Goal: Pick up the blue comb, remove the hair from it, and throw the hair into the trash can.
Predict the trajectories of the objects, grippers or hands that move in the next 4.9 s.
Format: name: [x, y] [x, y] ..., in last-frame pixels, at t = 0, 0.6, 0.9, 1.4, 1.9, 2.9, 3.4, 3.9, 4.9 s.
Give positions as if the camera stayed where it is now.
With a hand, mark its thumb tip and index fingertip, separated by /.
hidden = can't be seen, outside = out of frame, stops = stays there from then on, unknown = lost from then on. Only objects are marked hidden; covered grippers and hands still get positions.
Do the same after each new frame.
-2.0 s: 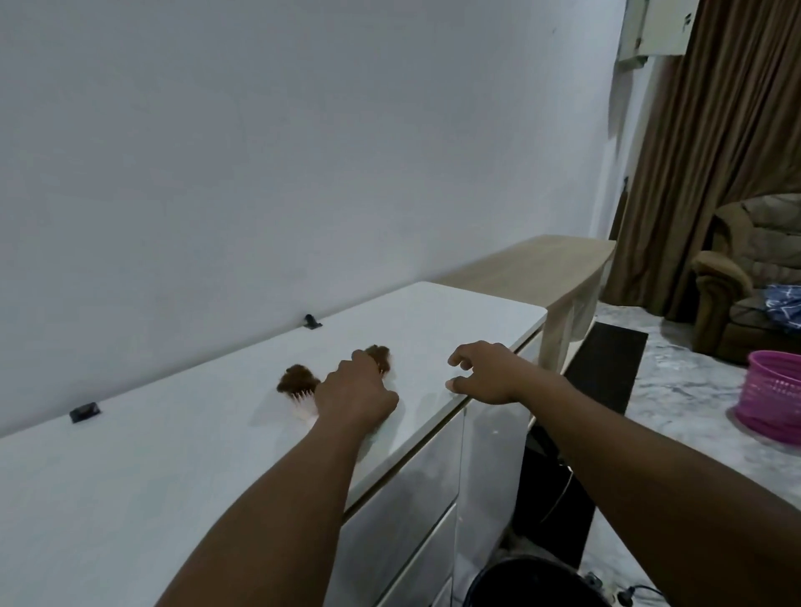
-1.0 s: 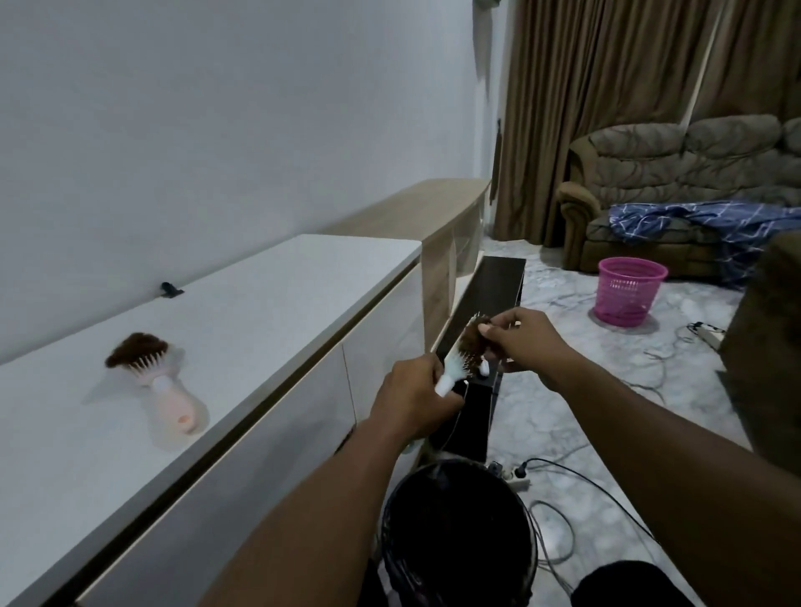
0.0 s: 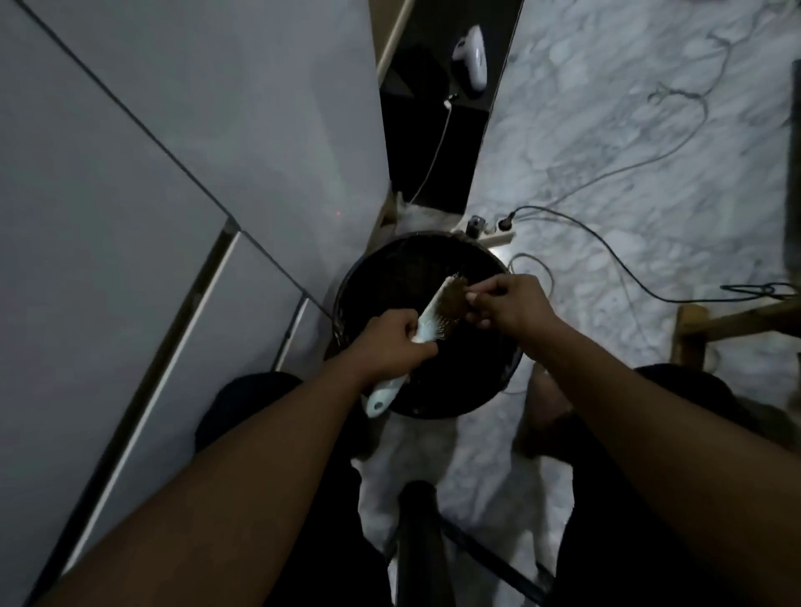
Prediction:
light blue hairbrush: [414, 344] [417, 314] [431, 314] [431, 311] [425, 308] [426, 305] [426, 304] [426, 295] [411, 299]
brown hair clump: [453, 300] [442, 257] [455, 260] [454, 261] [452, 251] [457, 250] [457, 249] [457, 244] [456, 273]
left hand: [433, 346]/[415, 343] [436, 287]/[424, 297] [450, 287]/[439, 296] [450, 283]/[440, 292] [440, 279]/[435, 289] [445, 278]/[435, 287] [446, 277]/[435, 286] [433, 267]/[435, 279] [421, 274]/[421, 283]
right hand: [472, 298]/[471, 299] [454, 248]/[459, 248] [461, 249]/[463, 254] [456, 251]/[461, 250] [442, 258]/[455, 248] [444, 253]/[452, 250] [444, 262]/[450, 254] [444, 262]/[445, 251] [451, 299]/[453, 289]

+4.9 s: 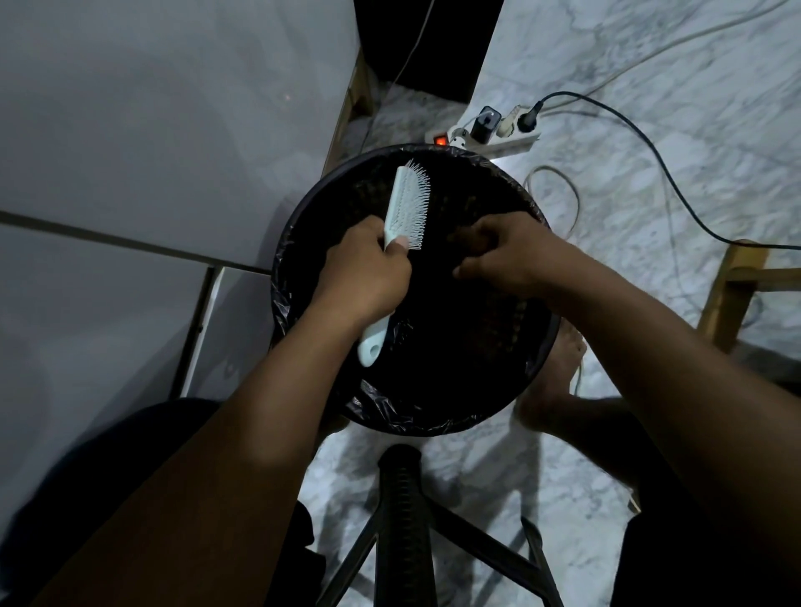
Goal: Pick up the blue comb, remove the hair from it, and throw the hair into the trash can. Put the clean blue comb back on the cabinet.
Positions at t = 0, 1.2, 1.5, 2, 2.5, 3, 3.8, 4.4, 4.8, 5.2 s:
light blue hairbrush: [392, 263] [427, 279] [422, 280] [419, 291] [404, 293] [412, 289] [386, 326] hidden hidden hidden
left hand: [407, 233]/[407, 246] [450, 244]/[452, 276] [442, 251]/[440, 277] [444, 259]/[443, 287] [432, 264]/[427, 289] [439, 254]/[438, 283] [429, 325]/[380, 346] unknown
right hand: [454, 271]/[456, 249] [484, 183]/[491, 212] [507, 186]/[481, 211] [470, 206]/[480, 226] [507, 194]/[494, 221] [472, 203]/[476, 230] [480, 277]/[486, 232] unknown

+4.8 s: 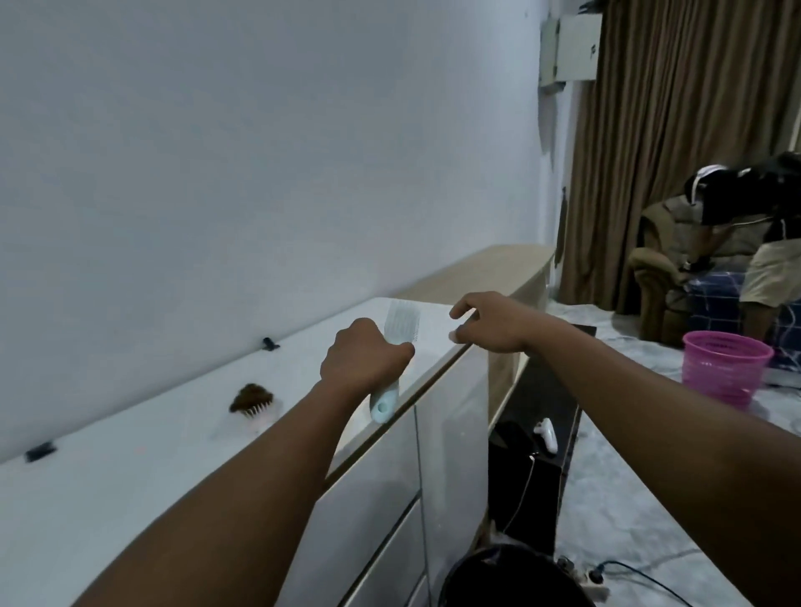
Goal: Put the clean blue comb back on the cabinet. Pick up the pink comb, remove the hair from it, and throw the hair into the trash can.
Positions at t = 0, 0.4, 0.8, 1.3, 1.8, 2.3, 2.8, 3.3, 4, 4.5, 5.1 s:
light blue hairbrush: [393, 363] [321, 388] [329, 418] [319, 414] [319, 414] [319, 414] [319, 414] [319, 414] hidden hidden hidden
pink hairbrush: [264, 419] [264, 419] [264, 419] [264, 419] [264, 419] [251, 428] [391, 365] [512, 481] outside outside [525, 606]
brown hair clump: [252, 398] [252, 398] [252, 398] [252, 398] [252, 398] [242, 382] [397, 284] [505, 410] [531, 576] [525, 579] [538, 581]
left hand: [409, 348]/[387, 355] [325, 370]/[304, 359] [319, 389]/[311, 381] [279, 391]/[268, 390] [276, 423]/[252, 423] [264, 418]/[248, 424] [409, 356]/[386, 354] [526, 481]/[503, 475] outside outside [530, 603]/outside
right hand: [450, 335]/[451, 316] [361, 352]/[364, 337] [354, 370]/[358, 357] [334, 364]/[339, 351] [297, 379]/[300, 365] [310, 359]/[306, 360] [402, 287]/[408, 301] [513, 414]/[532, 437] [538, 582]/[550, 595] [518, 555]/[535, 571] [548, 574]/[548, 577]

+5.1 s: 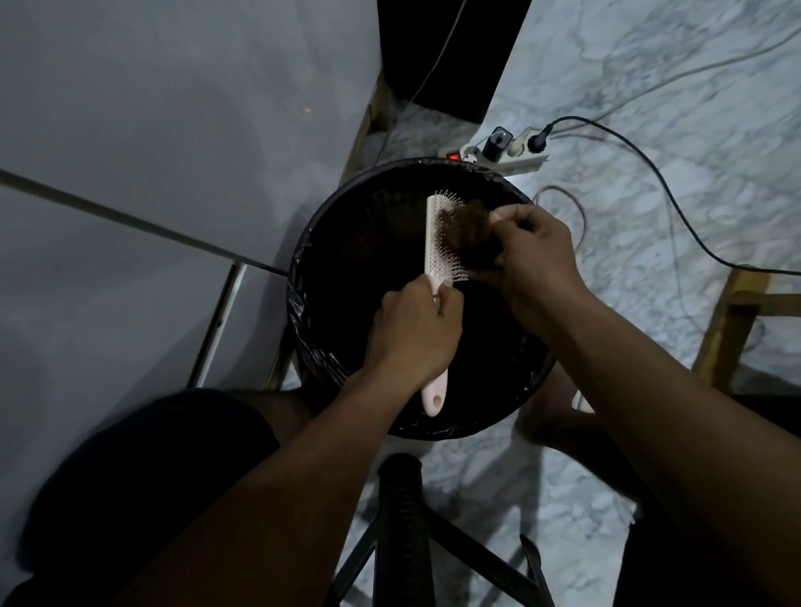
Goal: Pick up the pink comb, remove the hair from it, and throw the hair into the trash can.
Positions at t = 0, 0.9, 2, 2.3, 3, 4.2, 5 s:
pink hairbrush: [439, 302] [449, 303] [447, 295] [454, 294] [451, 292] [450, 301] [447, 326]
brown hair clump: [467, 227] [485, 227] hidden hidden hidden hidden hidden
left hand: [448, 279]/[437, 314] [463, 280]/[451, 307] [453, 270]/[449, 311] [464, 272]/[453, 311] [465, 277]/[457, 310] [464, 280]/[447, 319] [469, 309]/[442, 326]
right hand: [488, 214]/[487, 219] [452, 233]/[467, 214] [439, 242]/[460, 224] [465, 218]/[474, 233] [440, 245]/[455, 240] [462, 215]/[487, 202] [515, 204]/[507, 253]

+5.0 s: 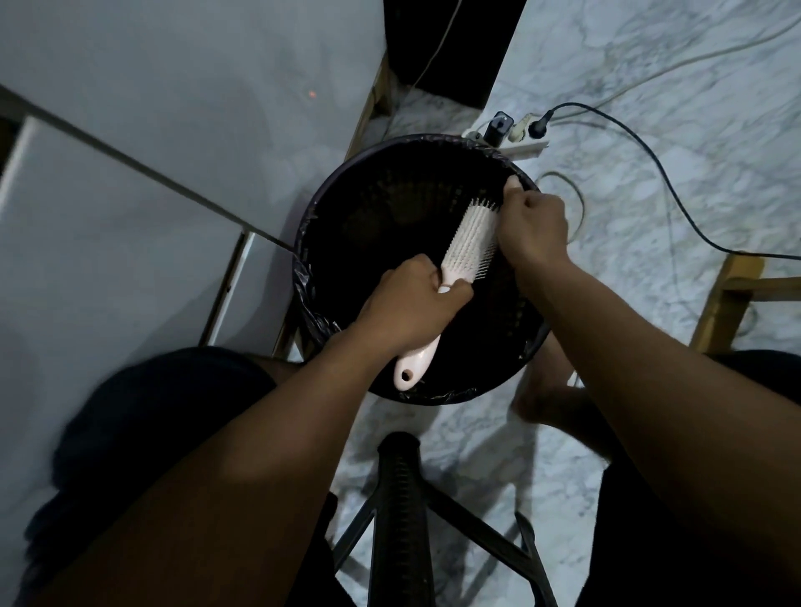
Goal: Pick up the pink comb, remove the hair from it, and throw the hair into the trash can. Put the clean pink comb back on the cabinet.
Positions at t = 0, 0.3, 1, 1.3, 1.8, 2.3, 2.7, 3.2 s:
pink hairbrush: [446, 294] [402, 318] hidden hidden hidden hidden hidden hidden
left hand: [466, 278]/[441, 294] [418, 299]/[394, 325] unknown
right hand: [512, 179]/[504, 226] [485, 247]/[493, 232] unknown

